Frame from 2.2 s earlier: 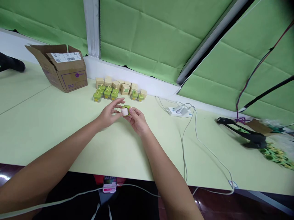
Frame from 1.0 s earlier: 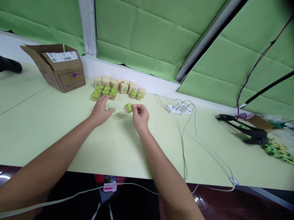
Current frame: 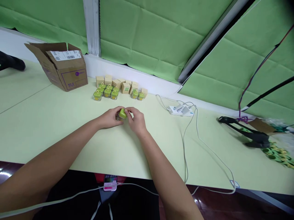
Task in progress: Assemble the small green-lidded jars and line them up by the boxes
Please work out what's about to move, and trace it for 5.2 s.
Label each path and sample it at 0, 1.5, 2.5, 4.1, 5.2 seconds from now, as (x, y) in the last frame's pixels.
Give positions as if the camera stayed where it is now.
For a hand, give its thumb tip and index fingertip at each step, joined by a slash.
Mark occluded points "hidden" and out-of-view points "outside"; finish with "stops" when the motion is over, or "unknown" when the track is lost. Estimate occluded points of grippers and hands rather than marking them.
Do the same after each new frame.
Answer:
green jar lid with white insert: (122, 113) (127, 93) stops
clear jar base: (120, 117) (127, 97) stops
left hand: (123, 122)/(127, 112) (116, 116)/(114, 117) (115, 115)/(114, 117) (123, 120)/(120, 124) (123, 120)/(121, 124)
right hand: (126, 111)/(123, 111) (131, 92)/(128, 93) (124, 107)/(121, 111) unknown

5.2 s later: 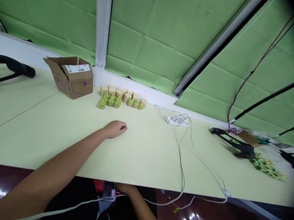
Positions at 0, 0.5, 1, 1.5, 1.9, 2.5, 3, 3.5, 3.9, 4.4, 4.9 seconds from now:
green jar lid: (102, 103) (102, 103) (103, 103) (118, 115) (123, 121) (131, 118) (131, 118) (132, 118) (132, 118) (130, 118) (128, 116)
clear jar base: (102, 107) (102, 107) (103, 106) (116, 118) (117, 116) (117, 114) (121, 116) (121, 116) (121, 116) (121, 116) hidden
left hand: (126, 129)/(124, 132) (126, 128)/(123, 132) (108, 105)/(103, 99) (119, 117)/(118, 113) (125, 125)/(125, 121) (119, 116)/(116, 108) (126, 117)/(122, 104) (120, 120)/(118, 125) (120, 125)/(119, 128) (125, 116)/(125, 118) (128, 117)/(125, 113)
right hand: (112, 179)/(108, 174) (121, 168)/(115, 168) (118, 108)/(118, 104) (123, 117)/(123, 116) (124, 118)/(123, 118) (133, 114)/(131, 115) (134, 115)/(131, 116) (135, 115)/(132, 116) (135, 115)/(132, 117) (133, 114)/(130, 115) (129, 113)/(128, 114)

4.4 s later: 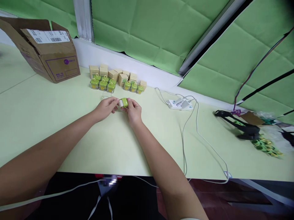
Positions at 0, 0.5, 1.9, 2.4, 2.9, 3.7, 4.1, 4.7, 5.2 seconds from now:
white cylindrical insert: (120, 103) (117, 100) (119, 102) (118, 103) (119, 104) (114, 105) (115, 105) (117, 109) (118, 110)
left hand: (119, 100)/(120, 103) (122, 102)/(119, 97) (120, 104)/(125, 99) (121, 105)/(122, 102) (121, 107)/(121, 102) (117, 106)/(116, 104) (116, 108)/(116, 102) (121, 112)/(119, 103) (120, 113)/(120, 104)
right hand: (128, 97)/(125, 100) (124, 97)/(123, 98) (121, 97)/(119, 97) (121, 97)/(118, 99) (121, 99)/(120, 98) (124, 99)/(125, 99) stops

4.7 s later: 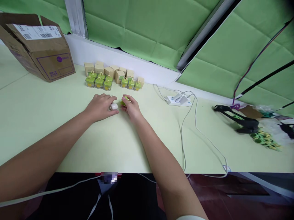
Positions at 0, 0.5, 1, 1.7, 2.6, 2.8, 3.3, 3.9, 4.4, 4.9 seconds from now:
green jar lid: (124, 101) (124, 102) (124, 102) (124, 102) (123, 102) (124, 102) (124, 102) (124, 102) (117, 97) (117, 96)
left hand: (118, 110)/(116, 101) (117, 111)/(117, 102) (117, 110)/(117, 100) (117, 109)/(117, 102) (119, 112)/(120, 102) (118, 111)/(119, 100) (119, 112)/(118, 104) (118, 110)/(119, 100) (118, 102)/(120, 91) (119, 103)/(119, 91)
right hand: (121, 96)/(122, 96) (121, 96)/(122, 96) (121, 96)/(122, 96) (120, 97)/(122, 96) (121, 96)/(122, 97) (121, 97)/(122, 96) (121, 96)/(122, 96) (121, 95)/(123, 95) (119, 92)/(117, 92) (121, 93)/(121, 94)

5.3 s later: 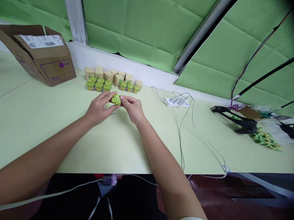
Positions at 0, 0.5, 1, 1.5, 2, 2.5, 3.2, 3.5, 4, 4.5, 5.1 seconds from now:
green jar lid: (116, 100) (116, 98) (118, 97) (114, 100) (116, 102) (123, 103) (123, 107) (120, 109) (120, 109) (119, 105) (115, 101)
small pale loop handle: hidden hidden hidden hidden hidden (115, 102) (115, 101) (115, 101) (116, 100) (122, 96) (127, 97)
left hand: (119, 105)/(117, 94) (118, 104)/(116, 92) (116, 103)/(115, 96) (113, 102)/(116, 100) (115, 105)/(116, 104) (113, 105)/(112, 104) (114, 102)/(116, 101) (115, 102)/(115, 100) (116, 102)/(116, 99) (120, 112)/(122, 103) (117, 108)/(115, 98)
right hand: (120, 97)/(119, 97) (121, 97)/(121, 97) (122, 95)/(122, 97) (118, 97)/(117, 98) (114, 101)/(115, 98) (125, 97)/(122, 97) (123, 100)/(119, 102) (114, 100)/(118, 104) (115, 98)/(118, 101) (123, 96)/(124, 99) (128, 95)/(132, 98)

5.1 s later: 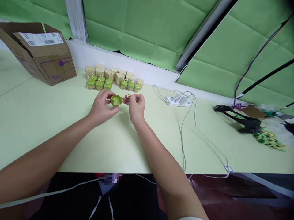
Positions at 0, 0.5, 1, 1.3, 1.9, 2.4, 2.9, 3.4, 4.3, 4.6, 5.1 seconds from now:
small pale loop handle: (128, 96) (127, 96) (125, 95) (122, 95) (118, 98) hidden hidden hidden hidden hidden hidden
left hand: (118, 107)/(116, 97) (114, 105)/(114, 93) (115, 106)/(115, 94) (115, 106)/(115, 94) (114, 106)/(116, 95) (116, 110)/(121, 101) (116, 110)/(120, 100) (116, 109)/(121, 100) (120, 108)/(122, 98) stops
right hand: (129, 94)/(133, 97) (126, 96)/(128, 98) (124, 93)/(124, 95) (121, 95)/(121, 95) (119, 100)/(117, 100) (122, 105)/(117, 107) (119, 106)/(115, 108) (119, 104)/(115, 107) (117, 100)/(119, 102) stops

